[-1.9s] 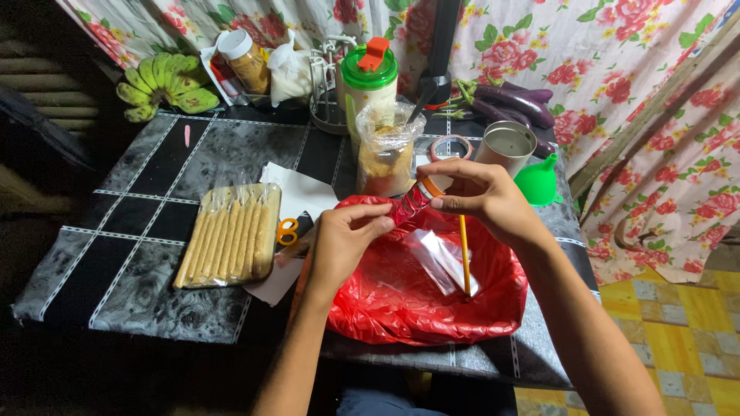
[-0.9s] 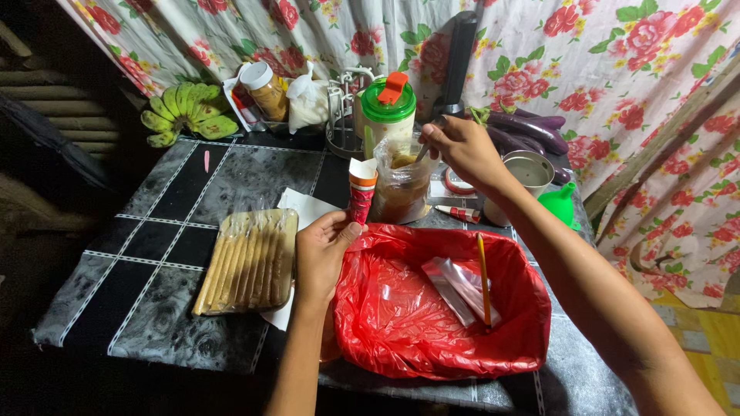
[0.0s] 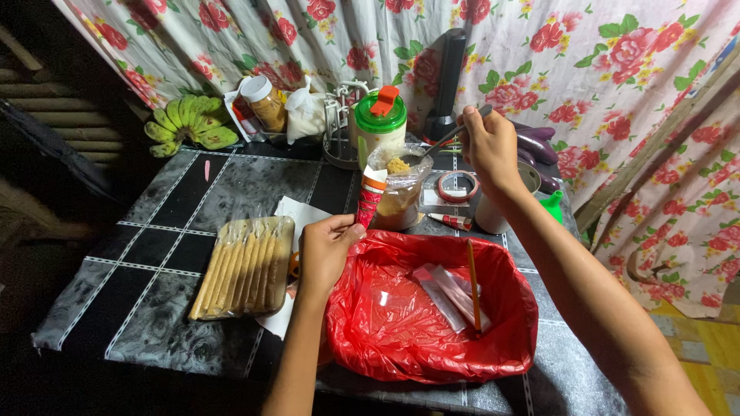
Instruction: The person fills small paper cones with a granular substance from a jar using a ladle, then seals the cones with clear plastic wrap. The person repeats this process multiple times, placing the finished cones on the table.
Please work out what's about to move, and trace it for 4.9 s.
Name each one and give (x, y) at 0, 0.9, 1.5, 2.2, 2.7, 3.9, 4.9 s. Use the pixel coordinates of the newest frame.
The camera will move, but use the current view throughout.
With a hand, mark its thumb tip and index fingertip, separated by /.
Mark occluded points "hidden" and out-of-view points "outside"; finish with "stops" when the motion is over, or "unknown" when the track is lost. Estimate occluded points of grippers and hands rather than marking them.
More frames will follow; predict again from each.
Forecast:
red paper cone with clear plastic sleeve: (370, 201) (369, 192) (380, 178) (382, 174) (383, 172) (383, 172) (350, 160)
black long-handled spoon: (442, 141) (445, 131) (439, 108) (409, 94) (410, 92) (418, 101) (402, 166)
left hand: (363, 227)/(362, 218) (358, 217)/(360, 209) (367, 201)/(370, 191) (373, 194)/(374, 187) (375, 193)/(375, 185) (377, 192)/(377, 184) (351, 189)/(354, 181)
right hand: (468, 108)/(458, 128) (480, 94)/(471, 113) (462, 66)/(456, 90) (417, 50)/(412, 76) (419, 49)/(415, 75) (439, 69)/(432, 85) (400, 149)/(403, 161)

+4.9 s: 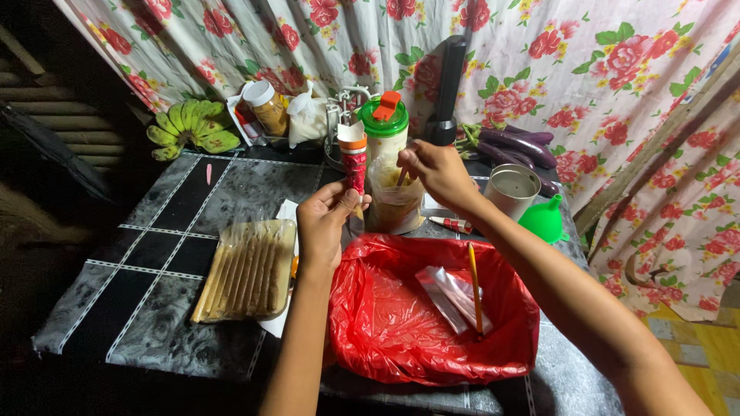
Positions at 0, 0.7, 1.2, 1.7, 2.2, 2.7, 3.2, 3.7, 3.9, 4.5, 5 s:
red paper cone with clear plastic sleeve: (354, 163) (366, 183) (366, 186) (378, 184) (381, 178) (384, 175) (383, 174) (383, 174) (382, 175) (370, 168) (370, 162)
black long-handled spoon: (405, 169) (435, 139) (440, 138) (434, 119) (414, 105) (421, 107) (424, 107) (434, 106) (452, 109) (422, 157) (427, 159)
left hand: (355, 191)/(358, 183) (360, 206)/(360, 198) (359, 208)/(359, 202) (367, 206)/(369, 199) (374, 200)/(375, 193) (379, 196)/(379, 191) (379, 196)/(378, 189) (378, 196)/(377, 188) (377, 197)/(377, 190) (369, 189)/(371, 185) (372, 185)/(374, 182)
right hand: (403, 153)/(405, 164) (453, 108)/(446, 125) (472, 101)/(460, 122) (461, 80)/(452, 101) (431, 62)/(422, 79) (442, 66)/(436, 82) (448, 74)/(442, 92) (473, 72)/(458, 87) (494, 75)/(477, 89) (423, 154)/(431, 150) (431, 168)/(431, 182)

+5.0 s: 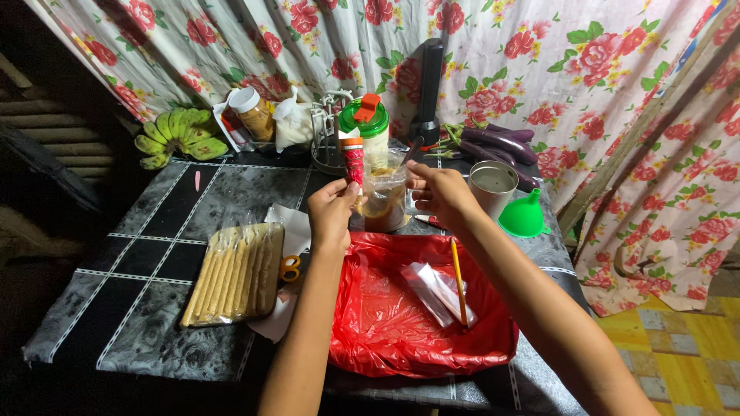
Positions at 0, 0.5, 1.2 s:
red paper cone with clear plastic sleeve: (354, 161) (355, 153) (370, 155)
right hand: (412, 165)/(412, 178) (410, 155)/(412, 168) (414, 165)/(413, 160)

